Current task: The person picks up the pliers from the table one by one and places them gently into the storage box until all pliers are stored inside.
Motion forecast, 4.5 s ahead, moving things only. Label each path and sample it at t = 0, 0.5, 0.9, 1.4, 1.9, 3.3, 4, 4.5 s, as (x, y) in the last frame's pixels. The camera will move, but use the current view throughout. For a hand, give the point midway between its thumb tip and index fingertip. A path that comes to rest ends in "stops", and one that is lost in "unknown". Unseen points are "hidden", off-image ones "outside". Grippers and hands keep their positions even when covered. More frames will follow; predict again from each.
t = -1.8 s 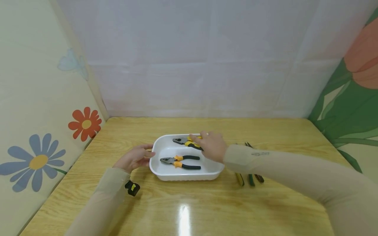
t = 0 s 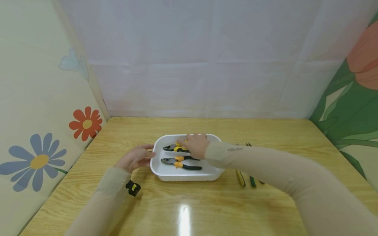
right hand: (186, 147) (184, 151) (184, 152) (192, 158) (190, 153) (220, 144) (234, 142) (242, 144)

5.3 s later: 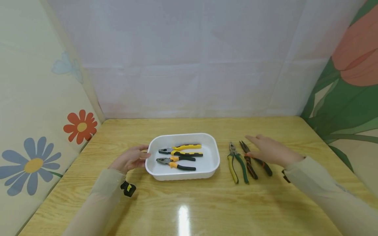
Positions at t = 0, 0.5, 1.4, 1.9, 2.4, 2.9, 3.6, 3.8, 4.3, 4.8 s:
red and black needle-nose pliers: (251, 159) (251, 159) (250, 159) (250, 159) (250, 158) (251, 157) (252, 149) (251, 147) (251, 143) (245, 144)
right hand: (250, 146) (254, 151) (253, 165) (252, 166) (254, 165) (255, 162) (252, 157) (251, 155) (252, 151) (247, 153)

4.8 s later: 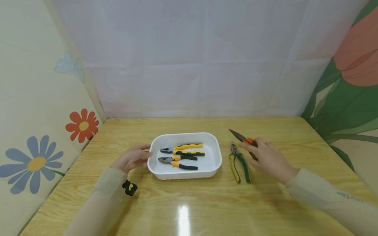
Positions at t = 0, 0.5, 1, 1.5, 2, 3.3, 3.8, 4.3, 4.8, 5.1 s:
red and black needle-nose pliers: (249, 143) (240, 142) (232, 142) (224, 142) (214, 142) (193, 148) (189, 149) (186, 151) (181, 156) (182, 158)
right hand: (249, 152) (240, 152) (233, 152) (226, 154) (217, 155) (198, 159) (195, 161) (190, 161) (187, 165) (186, 167)

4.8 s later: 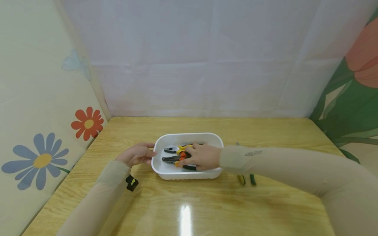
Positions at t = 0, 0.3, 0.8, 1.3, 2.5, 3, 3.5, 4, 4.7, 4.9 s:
red and black needle-nose pliers: (185, 156) (185, 158) (183, 162) (184, 168) stops
right hand: (191, 166) (190, 168) (186, 172) (192, 169) (210, 157) (217, 154) (225, 152) (235, 149) (242, 153) (243, 155)

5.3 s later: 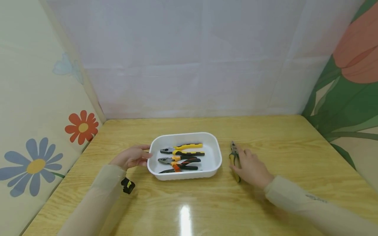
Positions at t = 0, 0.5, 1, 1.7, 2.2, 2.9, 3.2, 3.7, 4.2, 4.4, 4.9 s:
green and yellow pliers: (237, 160) (237, 160) (236, 160) (236, 159) (236, 159) (240, 152) (242, 147) (241, 147) (235, 143) (231, 141) (224, 137)
right hand: (237, 157) (237, 160) (237, 161) (241, 163) (241, 163) (245, 157) (244, 153) (245, 152) (238, 150) (236, 149) (229, 146)

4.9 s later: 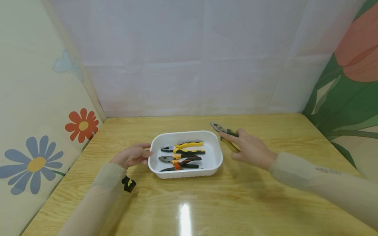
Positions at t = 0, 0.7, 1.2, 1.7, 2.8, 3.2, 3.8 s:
green and yellow pliers: (229, 136) (215, 135) (206, 137) (200, 136) (188, 138) (186, 139) (184, 145)
right hand: (230, 144) (217, 144) (207, 147) (201, 146) (190, 147) (188, 150) (186, 155)

